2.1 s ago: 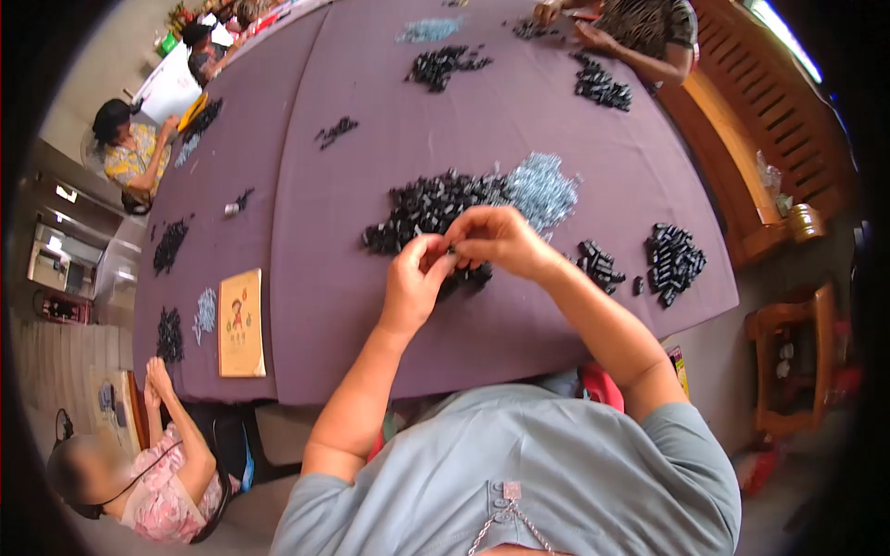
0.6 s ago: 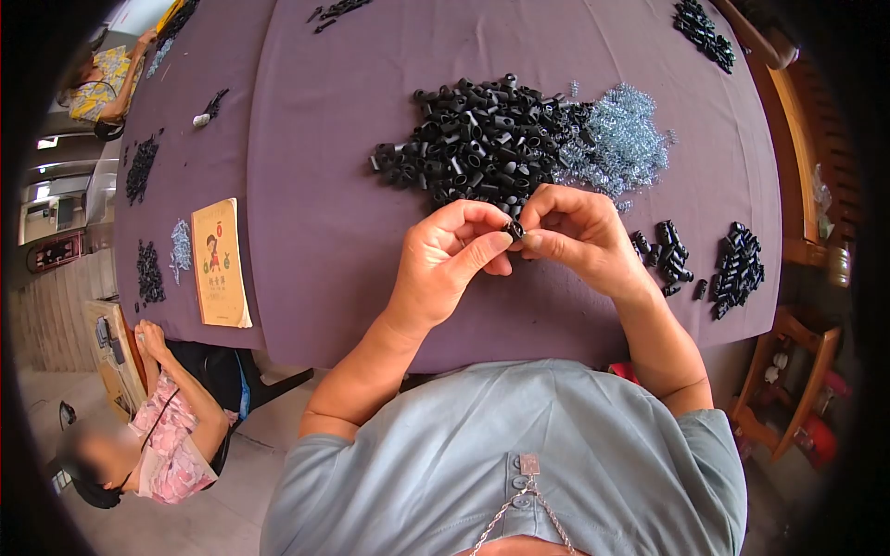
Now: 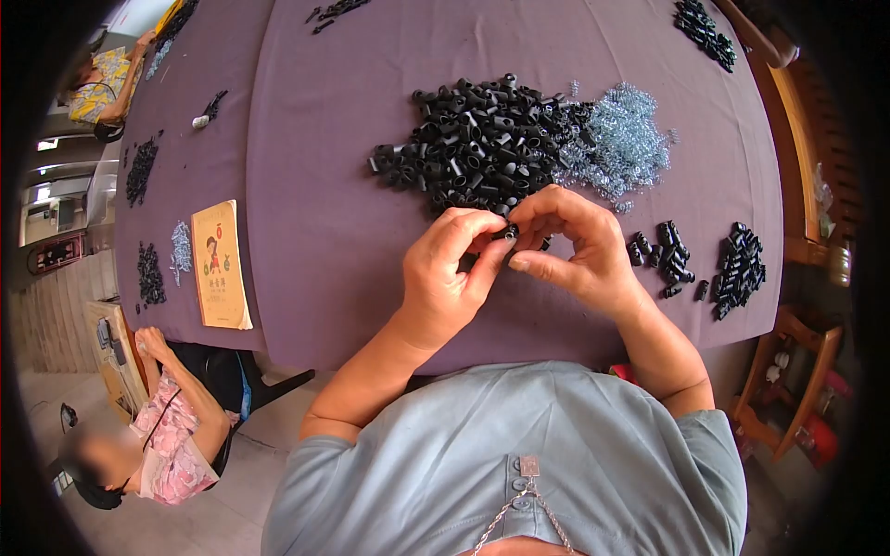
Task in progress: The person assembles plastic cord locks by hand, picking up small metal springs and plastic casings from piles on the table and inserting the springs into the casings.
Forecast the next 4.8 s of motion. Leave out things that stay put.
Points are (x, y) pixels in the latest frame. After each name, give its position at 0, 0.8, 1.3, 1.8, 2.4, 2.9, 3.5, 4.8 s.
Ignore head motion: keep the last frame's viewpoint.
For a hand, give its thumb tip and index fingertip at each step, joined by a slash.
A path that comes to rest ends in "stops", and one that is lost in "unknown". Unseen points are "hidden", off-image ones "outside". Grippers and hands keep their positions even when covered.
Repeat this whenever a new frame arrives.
left hand: (505, 237)/(501, 222) (515, 246)/(502, 214) (512, 244)/(499, 211) (506, 240)/(495, 213) (506, 242)/(501, 214) (496, 235)/(493, 209) (504, 232)/(509, 203) (511, 242)/(514, 237)
right hand: (515, 260)/(516, 219) (533, 232)/(522, 210) (527, 234)/(516, 209) (523, 239)/(518, 215) (527, 235)/(523, 218) (528, 236)/(527, 223) (533, 229)/(524, 220) outside

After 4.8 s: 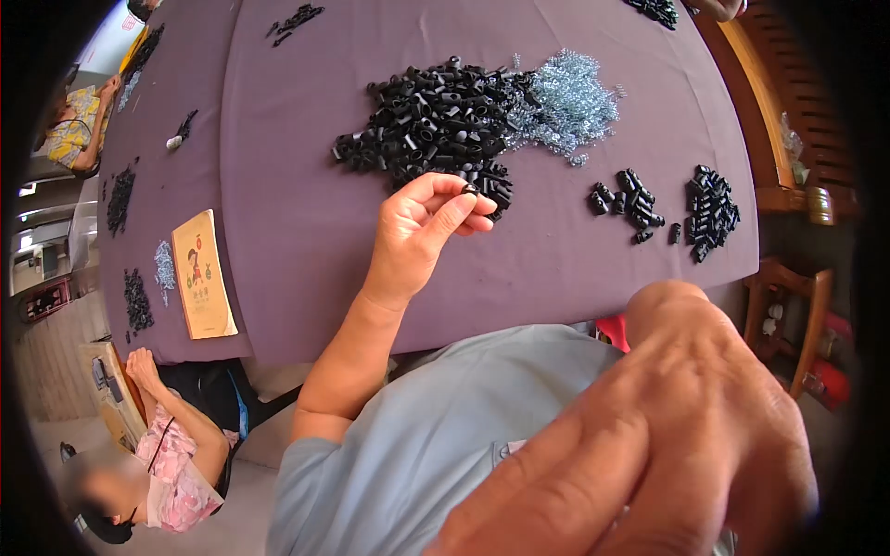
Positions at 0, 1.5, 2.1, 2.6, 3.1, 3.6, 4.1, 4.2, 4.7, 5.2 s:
black plastic cord lock plunger: (470, 190) (413, 160) (414, 158) (406, 159) (410, 159) (422, 165) (407, 157) (408, 157) (412, 156) (421, 162)
left hand: (466, 195)/(470, 191) (410, 166)/(417, 154) (412, 166)/(416, 154) (404, 164)/(412, 155) (410, 166)/(413, 156) (424, 172)/(424, 156) (408, 164)/(411, 154) (409, 163)/(412, 153) (411, 164)/(417, 153) (422, 168)/(425, 158)
right hand: (582, 552)/outside (478, 189)/(477, 179) (488, 202)/(474, 185) (487, 182)/(482, 171) (480, 198)/(469, 182) (478, 209)/(463, 191) (457, 214)/(443, 202) (457, 215)/(446, 204) (464, 221)/(456, 212) (474, 195)/(474, 184)

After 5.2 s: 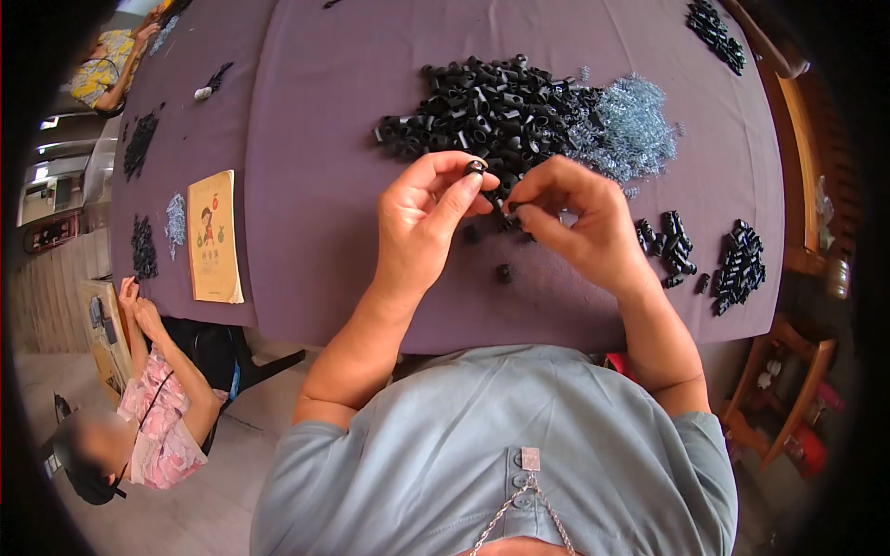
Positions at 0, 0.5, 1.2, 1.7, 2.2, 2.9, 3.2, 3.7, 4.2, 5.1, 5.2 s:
black plastic cord lock plunger: (476, 168) (499, 186) (510, 199) (510, 200) (514, 203) (497, 195) hidden hidden hidden hidden hidden
small metal spring: (477, 167) (501, 183) hidden hidden hidden hidden hidden hidden hidden hidden hidden
black plastic cord lock casing: (512, 213) (525, 182) (521, 193) (522, 193) (524, 197) (499, 191) hidden hidden hidden hidden hidden
left hand: (476, 176)/(480, 165) (495, 194)/(502, 179) (507, 209)/(513, 188) (507, 210)/(513, 188) (511, 212)/(518, 193) (490, 201)/(503, 193) (501, 217)/(521, 201) (497, 212)/(523, 203) (500, 211)/(525, 206) (512, 223)/(534, 221) (517, 225)/(535, 223)
right hand: (525, 215)/(527, 203) (532, 189)/(514, 170) (528, 196)/(523, 184) (528, 197)/(524, 186) (529, 199)/(525, 192) (508, 225)/(498, 171) (502, 233)/(491, 168) (494, 245)/(487, 178) (488, 247)/(486, 186) (499, 237)/(488, 190) (499, 239)/(490, 191)

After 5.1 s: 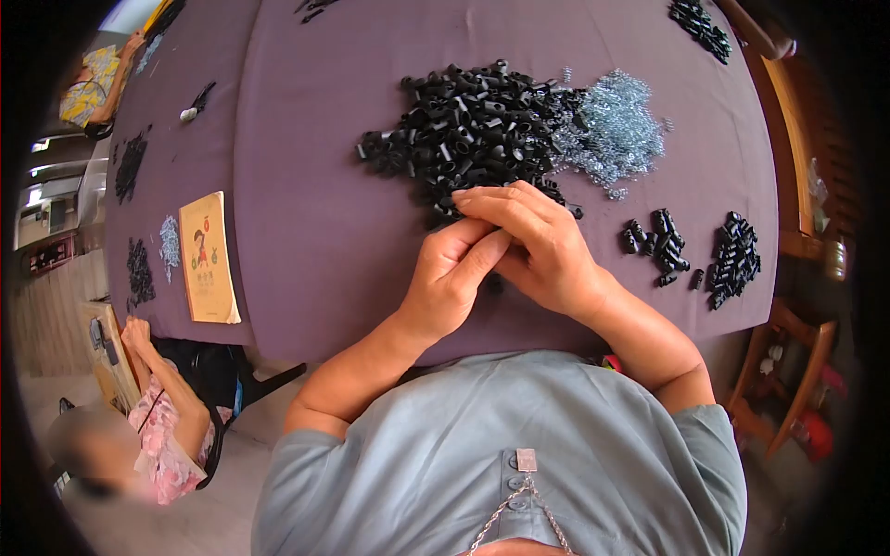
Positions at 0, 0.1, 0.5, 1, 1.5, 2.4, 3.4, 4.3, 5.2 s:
black plastic cord lock casing: hidden hidden hidden hidden (589, 222) (615, 240) hidden hidden hidden
black plastic cord lock plunger: hidden hidden hidden hidden hidden (488, 228) (484, 206) (494, 211) (488, 205)
small metal spring: hidden hidden hidden hidden hidden hidden hidden (572, 177) (495, 202)
left hand: (497, 234)/(519, 230) (501, 236)/(520, 232) (502, 233)/(521, 226) (499, 235)/(518, 221) (460, 196)/(463, 209) (482, 237)/(491, 216) (479, 211)/(479, 201) (489, 220)/(491, 204) (483, 215)/(487, 195)
right hand: (485, 249)/(470, 203) (485, 250)/(472, 203) (484, 246)/(477, 200) (491, 241)/(482, 191) (575, 225)/(579, 195) (619, 248)/(617, 222) (585, 197)/(582, 182) (574, 179)/(576, 172) (508, 200)/(502, 192)

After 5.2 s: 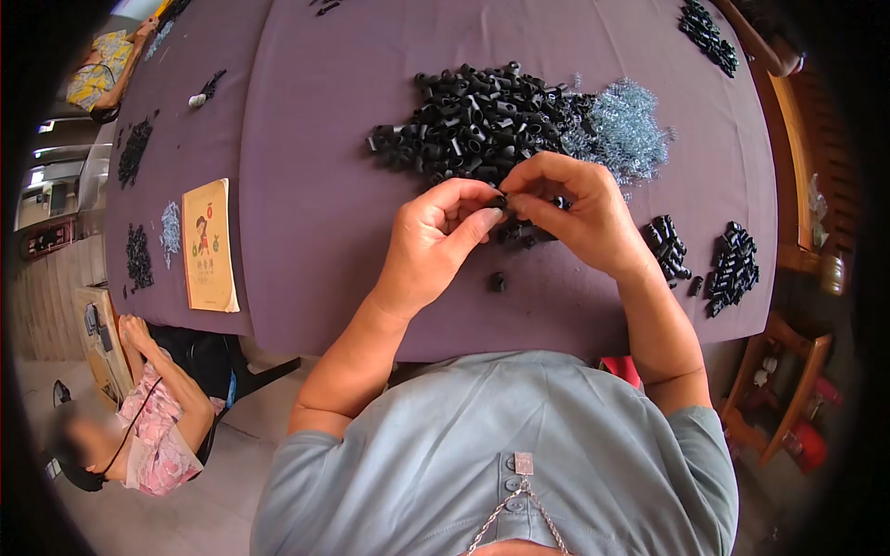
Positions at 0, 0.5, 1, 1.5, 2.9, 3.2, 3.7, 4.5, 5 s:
black plastic cord lock plunger: (498, 203) (480, 191) (467, 183) (493, 199) (499, 207) (500, 211) (494, 201) (496, 213) hidden
small metal spring: (505, 200) (487, 191) (468, 181) (495, 196) hidden hidden hidden hidden hidden
black plastic cord lock casing: hidden hidden hidden (512, 192) (511, 199) (511, 204) (500, 197) (497, 210) hidden
left hand: (493, 212)/(497, 193) (474, 193)/(479, 184) (471, 190)/(474, 178) (490, 208)/(496, 190) (496, 216)/(500, 196) (499, 220)/(505, 203) (493, 207)/(505, 199) (485, 216)/(504, 209) (483, 216)/(510, 213)
right hand: (518, 199)/(512, 191) (503, 201)/(490, 182) (511, 247)/(503, 231) (521, 199)/(516, 188) (518, 199)/(507, 192) (515, 203)/(503, 200) (504, 196)/(493, 192) (484, 243)/(476, 182) (480, 248)/(481, 195)

